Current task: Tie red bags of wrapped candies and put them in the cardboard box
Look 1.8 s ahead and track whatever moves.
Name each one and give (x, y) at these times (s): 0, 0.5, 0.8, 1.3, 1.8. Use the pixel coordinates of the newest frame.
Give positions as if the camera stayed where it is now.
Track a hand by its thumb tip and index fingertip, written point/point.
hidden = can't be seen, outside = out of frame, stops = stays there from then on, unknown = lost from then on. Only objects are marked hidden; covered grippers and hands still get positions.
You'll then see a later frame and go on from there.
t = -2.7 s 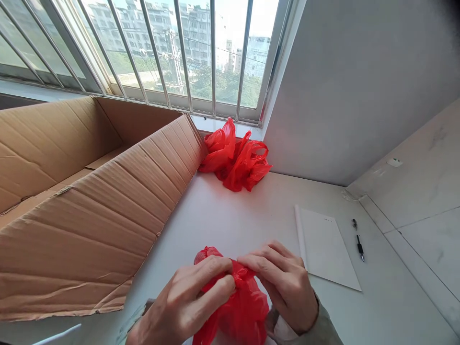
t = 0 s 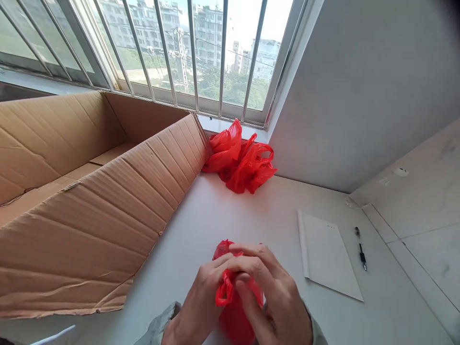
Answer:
red plastic bag of candies: (237, 297) (240, 299) (238, 282) (237, 288) (229, 294)
left hand: (246, 275)/(246, 291) (242, 271)/(229, 279) (234, 272)/(220, 275) (232, 278)/(232, 293) (223, 271)/(231, 270)
right hand: (245, 280)/(228, 274) (271, 252)/(257, 254) (273, 324)/(256, 321) (237, 259)/(226, 259) (233, 276)/(231, 268)

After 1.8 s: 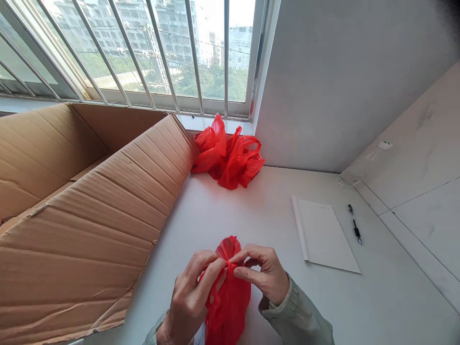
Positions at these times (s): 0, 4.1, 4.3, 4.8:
red plastic bag of candies: (250, 169) (260, 257) (258, 265) (239, 251)
left hand: (220, 271)/(227, 269) (245, 292)/(251, 265) (238, 290)/(245, 281) (196, 230)/(201, 210)

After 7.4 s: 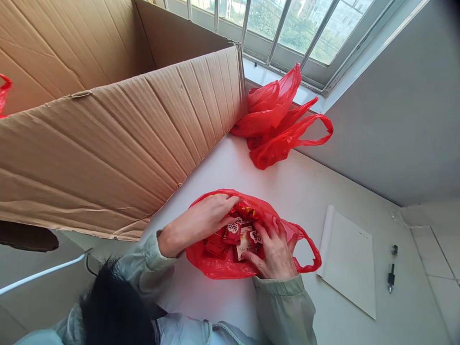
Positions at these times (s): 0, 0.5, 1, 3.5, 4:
red and gold candy packet: (245, 209) hidden hidden (250, 221) (255, 216)
small dark red candy with white pattern: (233, 231) (259, 240) hidden (262, 239) (262, 239)
left hand: (236, 218)/(244, 206) (221, 228)/(236, 224) unknown
right hand: (249, 249)/(254, 223) (254, 244)/(258, 233) (244, 236)/(258, 226) (266, 218)/(268, 227) (262, 221)/(261, 218)

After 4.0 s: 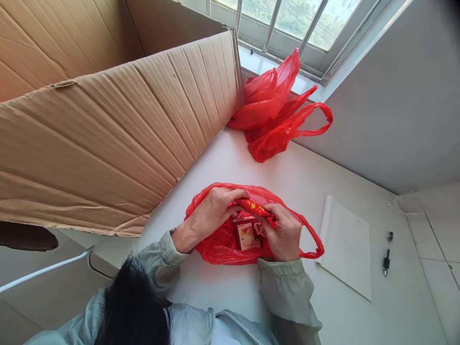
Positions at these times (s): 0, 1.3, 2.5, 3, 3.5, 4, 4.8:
red and gold candy packet: (254, 208) (240, 204) (249, 211) stops
right hand: (261, 213)/(260, 210) (260, 222)/(253, 204) (259, 234)/(257, 218) (266, 242)/(268, 216) (267, 240)/(266, 218) (278, 233)/(268, 219) (263, 235)/(262, 223)

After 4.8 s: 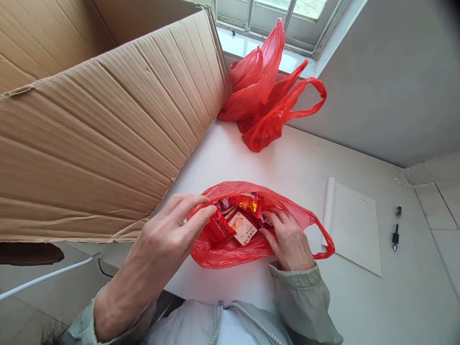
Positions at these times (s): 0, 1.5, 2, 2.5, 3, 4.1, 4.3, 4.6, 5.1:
red plastic bag of candies: (246, 224) (267, 206) (267, 205) (267, 205) (263, 206) stops
small red and cream candy box: (242, 228) hidden hidden hidden hidden (256, 211) (257, 208) (260, 206) (254, 202)
red candy packet with yellow print: (219, 229) (243, 199) (241, 200) (244, 203) (259, 198) (236, 211) (236, 213) stops
small dark red candy with white pattern: (265, 219) (282, 205) (282, 205) (282, 205) hidden hidden hidden hidden hidden
left hand: (206, 221)/(218, 213) (225, 192)/(236, 190) (236, 209)/(228, 208) (235, 204)/(233, 204) (219, 197)/(236, 183) (236, 215)/(245, 200) (236, 220)/(246, 203) (237, 221)/(249, 203) (230, 192)/(240, 181)
right hand: (266, 225)/(263, 214) (240, 208)/(246, 203) (239, 215)/(242, 204) (245, 213)/(244, 202) (253, 204)/(259, 196) (252, 222)/(258, 198) (256, 221)/(258, 196) (265, 222)/(260, 197) (259, 219)/(251, 199)

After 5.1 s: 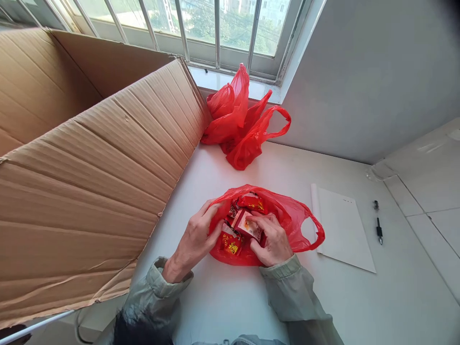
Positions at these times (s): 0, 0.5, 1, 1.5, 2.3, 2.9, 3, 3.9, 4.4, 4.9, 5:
red and gold candy packet: (251, 202) (251, 202) (251, 202) (247, 204) hidden hidden hidden hidden (266, 213) (270, 214) (270, 214)
small dark red candy with white pattern: hidden hidden (268, 225) (252, 228) (258, 232) (263, 235) (263, 235) (264, 233) hidden hidden hidden
left hand: (223, 218)/(231, 206) (222, 215)/(227, 203) (222, 214)/(220, 197) (221, 215)/(218, 192) (210, 215)/(213, 186) (214, 217)/(217, 189) (216, 218)/(221, 191) (213, 221)/(216, 192) (210, 225)/(234, 209) (203, 222)/(221, 202) (204, 223)/(223, 205)
right hand: (256, 240)/(245, 221) (271, 223)/(265, 212) (270, 230)/(268, 221) (250, 214)/(242, 207) (232, 235)/(233, 220) (269, 215)/(252, 207) (281, 217)/(264, 211) (265, 238)/(255, 224) (252, 233)/(245, 218) (235, 230)/(228, 215) (238, 226)/(230, 212)

